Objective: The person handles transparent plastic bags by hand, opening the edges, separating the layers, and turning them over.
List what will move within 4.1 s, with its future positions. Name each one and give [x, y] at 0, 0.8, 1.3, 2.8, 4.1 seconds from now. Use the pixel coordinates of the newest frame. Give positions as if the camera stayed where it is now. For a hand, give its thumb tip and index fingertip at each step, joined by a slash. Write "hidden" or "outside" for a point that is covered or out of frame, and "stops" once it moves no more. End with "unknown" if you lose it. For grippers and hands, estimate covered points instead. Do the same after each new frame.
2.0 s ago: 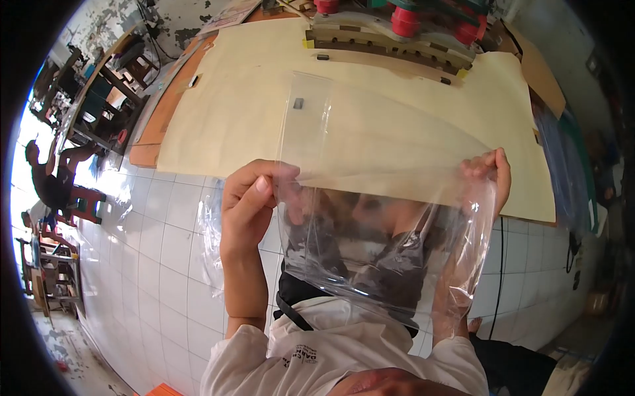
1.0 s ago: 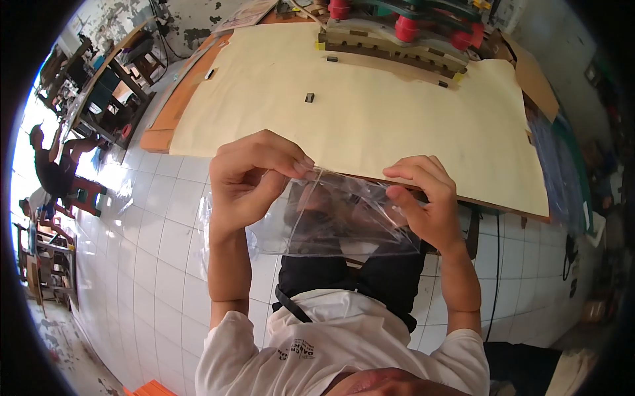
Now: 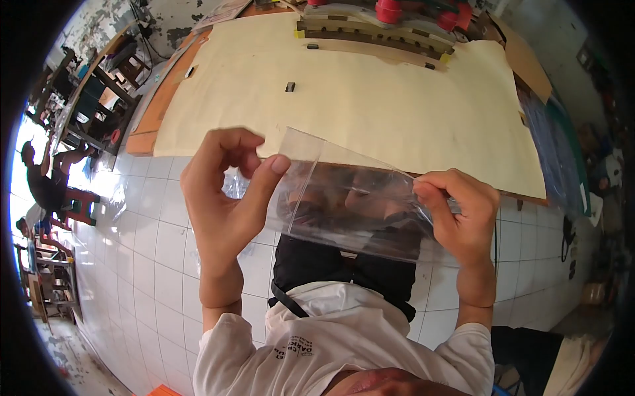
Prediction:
transparent plastic bag: [349, 203] [343, 206] [346, 214] [337, 218] [336, 213]
left hand: [278, 148]/[263, 141] [292, 188]/[301, 175] [307, 188]/[336, 176] [318, 204]/[343, 186] [309, 209]/[332, 178]
right hand: [420, 185]/[427, 187] [395, 185]/[403, 182] [402, 193]/[409, 188] [352, 228]/[338, 181] [378, 209]/[372, 186]

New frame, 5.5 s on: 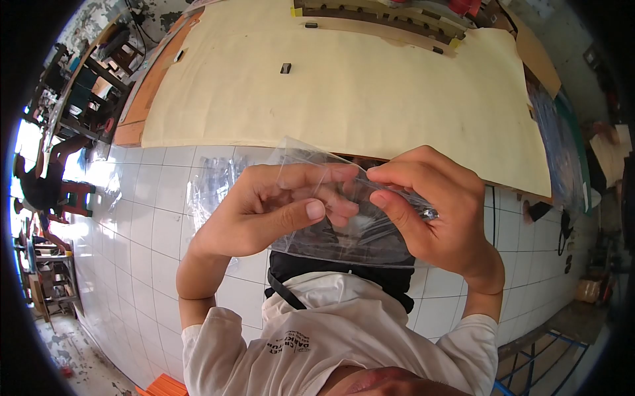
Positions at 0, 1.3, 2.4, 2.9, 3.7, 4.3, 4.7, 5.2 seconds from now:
transparent plastic bag: [345, 212] [347, 214] [352, 211] [354, 212] [357, 220] [350, 216] [347, 220] [342, 221]
left hand: [321, 207]/[350, 170] [322, 211]/[348, 175] [328, 205]/[350, 168] [331, 208]/[352, 172] [317, 202]/[339, 175] [314, 203]/[339, 168] [318, 207]/[343, 168] [309, 207]/[336, 173]
right hand: [382, 194]/[384, 177] [379, 183]/[384, 179] [386, 178]/[390, 175] [399, 175]/[408, 173] [408, 178]/[422, 184] [402, 200]/[393, 176] [382, 214]/[362, 179] [368, 219]/[347, 177]

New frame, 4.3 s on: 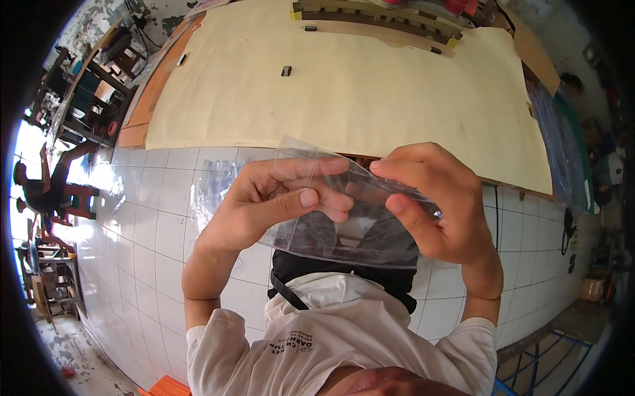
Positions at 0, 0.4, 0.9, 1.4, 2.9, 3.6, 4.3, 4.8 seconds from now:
transparent plastic bag: [347, 212] [345, 216] [339, 216] [335, 209] [364, 202] [364, 197] [363, 170] [404, 156]
left hand: [312, 199]/[338, 166] [316, 203]/[341, 166] [308, 203]/[334, 170] [241, 196]/[273, 144] [287, 98]/[304, 89] [285, 97]/[302, 90] [284, 98]/[300, 91] [282, 85]/[291, 95]
right hand: [398, 195]/[388, 172] [379, 210]/[358, 175] [365, 215]/[343, 172] [429, 199]/[430, 178] [469, 138]/[466, 152] [466, 136]/[462, 150] [463, 133]/[461, 147] [507, 143]/[499, 152]

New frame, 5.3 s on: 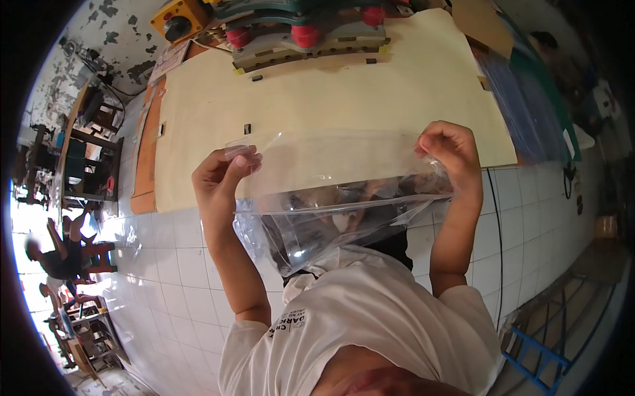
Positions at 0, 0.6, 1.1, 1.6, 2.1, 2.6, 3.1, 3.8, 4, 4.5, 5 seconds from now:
transparent plastic bag: [335, 196] [327, 195] [324, 191] [329, 203] [332, 212] [320, 217] [316, 220] [323, 244] [326, 253] [328, 295] [319, 284]
left hand: [243, 155]/[246, 153] [226, 157]/[233, 159] [213, 156]/[222, 162] [206, 165]/[218, 175] [199, 173]/[211, 184] [200, 183]/[209, 189] [203, 203]/[207, 203] [213, 234]/[220, 224] [228, 246]/[233, 241] [295, 268]/[296, 264] [283, 251]/[285, 252]
right hand: [423, 138]/[422, 146] [416, 142]/[410, 152] [416, 139]/[410, 144] [459, 136]/[447, 150] [472, 155]/[453, 160] [472, 139]/[454, 154] [468, 154]/[447, 160] [465, 203]/[449, 197] [456, 214]/[443, 198] [314, 274]/[318, 253] [297, 239]/[304, 244]

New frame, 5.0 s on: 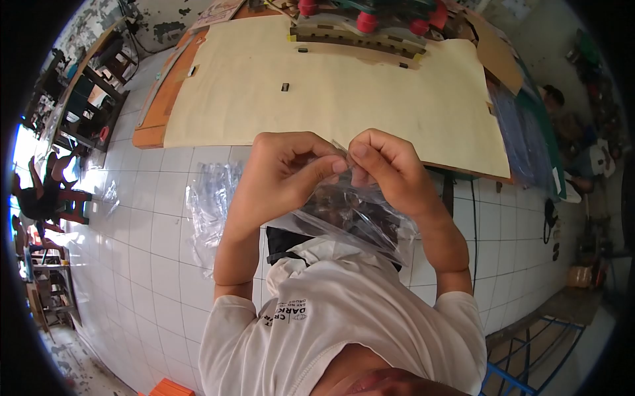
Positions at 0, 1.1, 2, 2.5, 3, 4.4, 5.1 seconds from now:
transparent plastic bag: [355, 210] [314, 191] [301, 198] [359, 150] [362, 147] [352, 116] [352, 116]
left hand: [335, 162]/[335, 165] [169, 206]/[179, 179] [192, 173]/[204, 173] [264, 82]/[290, 82] [298, 74]/[296, 79] [296, 61]/[296, 85] [295, 58]/[296, 83]
right hand: [356, 149]/[352, 164] [384, 185]/[371, 180] [326, 193]/[317, 163] [426, 128]/[430, 127] [421, 103]/[420, 106] [412, 79]/[412, 87] [421, 79]/[423, 87]

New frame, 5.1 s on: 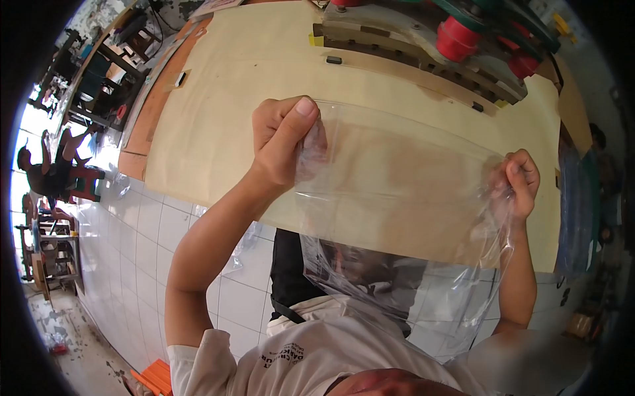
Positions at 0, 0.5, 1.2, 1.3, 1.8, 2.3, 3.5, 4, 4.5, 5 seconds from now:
transparent plastic bag: [399, 218] [401, 217] [390, 248] [392, 248] [388, 238] [385, 242] [381, 241] [384, 242] [386, 244] [389, 243]
left hand: [308, 99]/[309, 147] [311, 97]/[304, 140] [349, 118]/[312, 150] [352, 124]/[316, 155] [366, 162]/[329, 184] [374, 186]/[328, 194] [374, 198]/[341, 212] [376, 200]/[343, 213] [363, 170]/[327, 187] [367, 160]/[343, 189]
right hand: [513, 160]/[511, 171] [512, 161]/[510, 172] [471, 188]/[458, 171] [420, 163]/[416, 156] [403, 161]/[401, 184] [384, 165]/[385, 181] [380, 155]/[376, 172] [380, 156]/[377, 177] [406, 166]/[400, 188] [411, 187]/[415, 195]

